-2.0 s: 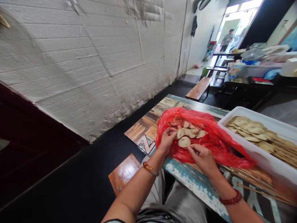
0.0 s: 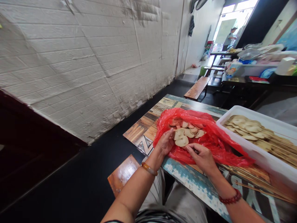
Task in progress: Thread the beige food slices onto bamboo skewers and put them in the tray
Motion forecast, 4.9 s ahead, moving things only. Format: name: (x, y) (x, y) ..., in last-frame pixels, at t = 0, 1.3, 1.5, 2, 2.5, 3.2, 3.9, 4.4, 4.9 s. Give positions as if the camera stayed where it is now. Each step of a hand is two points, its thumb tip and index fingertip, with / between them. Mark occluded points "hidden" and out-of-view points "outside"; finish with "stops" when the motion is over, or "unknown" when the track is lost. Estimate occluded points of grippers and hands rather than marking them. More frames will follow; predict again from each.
bamboo skewer with beige slices: (182, 141) (180, 139) (180, 139) (180, 138) (180, 137) (186, 138) (204, 129) stops
beige food slice: (179, 134) (175, 132) (176, 131) (177, 132) (175, 132) (182, 133) (202, 123) stops
left hand: (174, 129)/(178, 131) (173, 129)/(177, 129) (176, 131)/(179, 130) (176, 131)/(180, 130) (179, 134)/(180, 129) (187, 135)/(187, 132) (179, 128)/(179, 129) (186, 130)/(187, 129) (185, 126)/(183, 125)
right hand: (188, 148)/(185, 150) (188, 148)/(186, 152) (189, 148)/(187, 153) (188, 148)/(186, 152) (187, 148)/(186, 151) (191, 146)/(190, 151) (210, 138)/(205, 140) stops

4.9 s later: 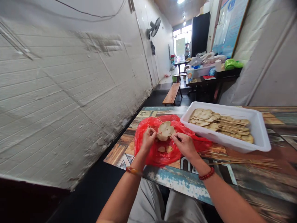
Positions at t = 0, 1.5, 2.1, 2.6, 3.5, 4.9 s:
bamboo skewer with beige slices: (168, 131) (168, 133) (161, 141) (160, 147) (162, 149) (162, 149)
beige food slice: (164, 126) (164, 129) (159, 138) (157, 145) (159, 146) (159, 146)
left hand: (158, 133)/(156, 133) (154, 137)/(154, 135) (152, 138)/(151, 136) (148, 138)/(148, 138) stops
right hand: (173, 136)/(172, 141) (172, 139)/(172, 142) (167, 146)/(166, 150) (165, 153)/(166, 156) (167, 155)/(168, 159) (167, 156)/(167, 157)

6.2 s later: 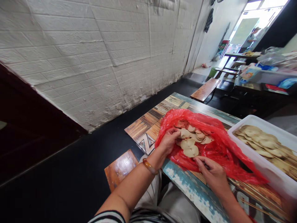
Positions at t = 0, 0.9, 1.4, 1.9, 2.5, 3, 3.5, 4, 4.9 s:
bamboo skewer with beige slices: (190, 148) (190, 148) (190, 146) (187, 147) (189, 146) (188, 146) (187, 146) (187, 146) (189, 142)
beige food slice: (187, 144) (189, 143) (188, 142) (185, 143) (187, 142) (186, 142) (185, 142) (185, 142) (188, 138)
left hand: (182, 132)/(180, 132) (186, 135)/(183, 135) (184, 132)/(186, 133) (185, 135)/(183, 135) (182, 130)/(186, 133) (180, 130)/(186, 132) (185, 133)/(186, 132) (185, 134)/(184, 132) (189, 137)/(189, 132)

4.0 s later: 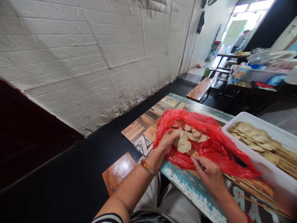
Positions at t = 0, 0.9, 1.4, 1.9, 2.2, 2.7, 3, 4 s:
bamboo skewer with beige slices: (184, 145) (186, 141) (186, 142) (188, 144) (187, 145) (187, 147) (187, 148) (204, 137)
beige food slice: (181, 141) (184, 137) (185, 138) (187, 140) (186, 142) (185, 144) (186, 144) (204, 136)
beige food slice: (177, 134) (178, 130) (178, 129) (181, 127) (182, 128) (180, 132) (181, 132) (201, 127)
left hand: (181, 133)/(181, 131) (185, 137)/(185, 131) (186, 138)/(189, 136) (188, 141)/(190, 140) (178, 130)/(182, 130) stops
right hand: (194, 161)/(191, 161) (193, 157)/(189, 157) (193, 157)/(189, 158) (193, 155)/(191, 157) (194, 157)/(191, 159) (194, 160)/(191, 162) (193, 159)/(191, 162) (210, 151)/(206, 151)

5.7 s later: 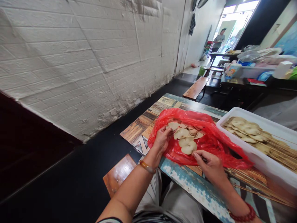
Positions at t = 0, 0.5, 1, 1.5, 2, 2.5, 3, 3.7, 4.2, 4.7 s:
left hand: (173, 128)/(172, 127) (172, 127)/(171, 126) (171, 127)/(171, 126) (173, 128)/(173, 127) (174, 128)/(174, 126) (174, 128)/(175, 127) (172, 128)/(174, 129) (174, 130)/(176, 131) (175, 131)/(175, 133) (174, 132)/(176, 130)

